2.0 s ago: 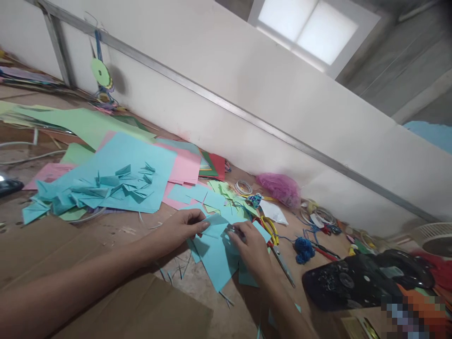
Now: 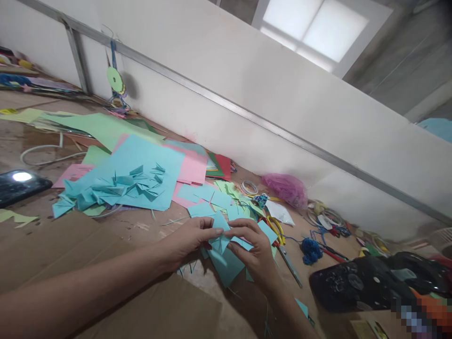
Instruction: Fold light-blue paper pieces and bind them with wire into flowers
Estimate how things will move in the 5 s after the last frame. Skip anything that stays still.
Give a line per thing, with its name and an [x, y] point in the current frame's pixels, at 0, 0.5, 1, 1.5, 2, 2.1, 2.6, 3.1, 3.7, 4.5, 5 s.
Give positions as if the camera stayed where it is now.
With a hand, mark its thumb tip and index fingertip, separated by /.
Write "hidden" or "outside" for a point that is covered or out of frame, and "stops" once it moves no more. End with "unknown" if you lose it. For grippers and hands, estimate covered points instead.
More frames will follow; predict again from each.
small light-blue folding paper: [220, 235] [223, 231] [222, 230] [221, 229] [221, 231] [224, 229] [224, 228] [229, 226] [237, 232] [235, 233] [225, 238]
left hand: [229, 231]/[225, 235] [230, 232]/[225, 239] [230, 230]/[225, 234] [228, 229]/[226, 234] [226, 227]/[220, 231] [226, 232]/[225, 221] [228, 238]/[222, 228] [228, 244]/[232, 231] [230, 234]/[228, 239] [234, 236]/[225, 246] [225, 232]/[217, 242]
right hand: [230, 242]/[225, 237] [231, 238]/[232, 239] [231, 234]/[233, 242] [232, 235]/[232, 238] [229, 245]/[223, 238] [231, 242]/[226, 236] [227, 241]/[227, 242] [231, 240]/[235, 235] [233, 234]/[234, 234] [233, 236]/[238, 240] [223, 244]/[228, 250]

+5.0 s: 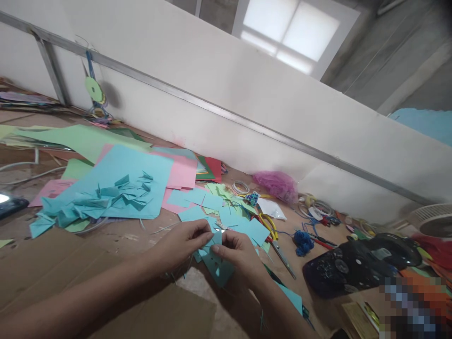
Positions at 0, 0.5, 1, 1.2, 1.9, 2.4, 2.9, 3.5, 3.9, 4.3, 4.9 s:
left hand: [214, 234]/[207, 244] [218, 233]/[213, 241] [215, 227]/[210, 233] [213, 223]/[209, 229] [216, 229]/[209, 234] [218, 230]/[209, 235] [218, 231]/[209, 236] [218, 232]/[211, 237] [219, 230]/[208, 237] [218, 230]/[211, 235] [220, 232]/[217, 240]
right hand: [213, 246]/[220, 251] [212, 244]/[218, 251] [209, 243]/[218, 253] [209, 245]/[217, 255] [217, 247]/[210, 245] [217, 249]/[209, 246] [214, 246]/[213, 244] [212, 245]/[213, 247] [213, 248]/[207, 248] [216, 241]/[216, 244] [220, 242]/[221, 246]

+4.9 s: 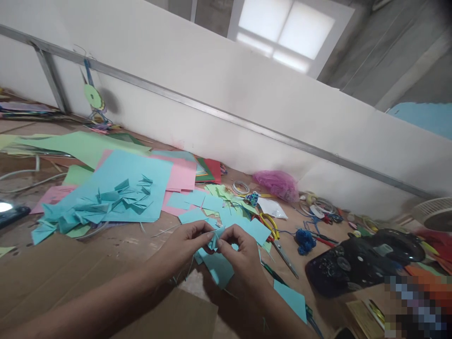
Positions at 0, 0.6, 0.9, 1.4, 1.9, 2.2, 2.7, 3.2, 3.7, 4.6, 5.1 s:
small light-blue folding paper: [215, 239] [215, 238] [215, 240] [215, 228] [216, 229] [218, 228] [217, 227] [219, 227] [218, 229] [219, 232] [221, 234]
left hand: [219, 233]/[217, 241] [219, 235]/[216, 244] [220, 236]/[215, 245] [214, 224]/[213, 233] [217, 230]/[212, 238] [216, 226]/[212, 233] [217, 228]/[211, 233] [220, 229]/[213, 237] [218, 230]/[213, 237] [218, 234]/[216, 234] [217, 243]/[221, 231]
right hand: [220, 243]/[221, 248] [220, 243]/[222, 248] [220, 243]/[221, 249] [220, 235]/[220, 238] [222, 235]/[224, 240] [220, 236]/[221, 241] [222, 238]/[222, 239] [228, 233]/[227, 236] [225, 232]/[226, 237] [223, 238]/[225, 234] [227, 235]/[228, 232]

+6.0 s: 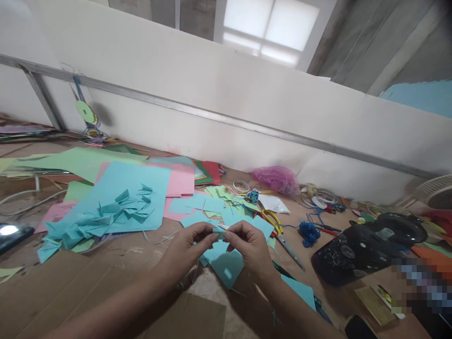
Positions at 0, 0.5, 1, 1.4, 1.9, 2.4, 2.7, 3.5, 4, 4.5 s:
small light-blue folding paper: [220, 231] [219, 231] [219, 232] [222, 231] [222, 252] [213, 273] [211, 276] [215, 289] [208, 265] [237, 253]
left hand: [219, 235]/[220, 239] [220, 236]/[218, 244] [220, 236]/[216, 247] [224, 233]/[220, 237] [225, 265]/[219, 278] [213, 284]/[209, 288] [213, 289]/[210, 289] [213, 289]/[208, 291] [205, 263]/[199, 269] [175, 311]/[176, 295]
right hand: [225, 233]/[227, 237] [223, 235]/[227, 239] [222, 238]/[224, 245] [223, 234]/[226, 236] [228, 260]/[231, 267] [217, 287]/[218, 297] [218, 289]/[216, 296] [222, 290]/[223, 297] [211, 271]/[219, 284] [240, 257]/[244, 270]

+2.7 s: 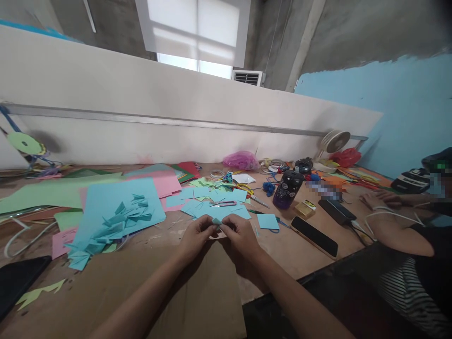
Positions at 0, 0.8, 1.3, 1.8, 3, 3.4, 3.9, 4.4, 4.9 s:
small light-blue folding paper: [216, 222] [220, 225] [212, 217] [227, 205] [243, 209] [219, 188] [201, 215] [197, 221] [198, 222]
brown cardboard sheet: [152, 290] [152, 290] [152, 290] [152, 290] [168, 315] [211, 309] [191, 277] stops
left hand: [219, 226]/[217, 229] [219, 224]/[217, 229] [211, 215]/[208, 222] [201, 247]/[198, 243] [221, 246]/[215, 244] [238, 242]/[235, 240] [187, 210]/[191, 214] [193, 218]/[194, 226] [194, 219]/[192, 230]
right hand: [222, 226]/[222, 231] [224, 225]/[226, 228] [215, 219]/[222, 224] [229, 205]/[233, 212] [245, 207]/[249, 214] [220, 187]/[222, 194] [204, 215]/[209, 221] [201, 221]/[204, 227] [198, 223]/[205, 230]

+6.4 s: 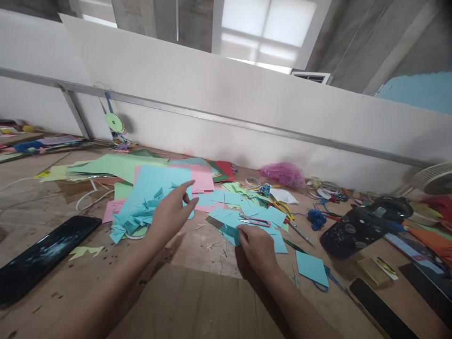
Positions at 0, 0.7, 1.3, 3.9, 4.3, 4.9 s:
long light-blue paper strip: [226, 225] [241, 219] [216, 206] [232, 220] [217, 218] [209, 214]
left hand: [197, 199]/[195, 182] [227, 227]/[233, 227] [221, 217]/[221, 221] unknown
right hand: [243, 231]/[236, 231] [253, 218]/[251, 221] [249, 218]/[249, 223] [244, 222]/[245, 224] [236, 229]/[237, 232] [239, 235]/[232, 219]

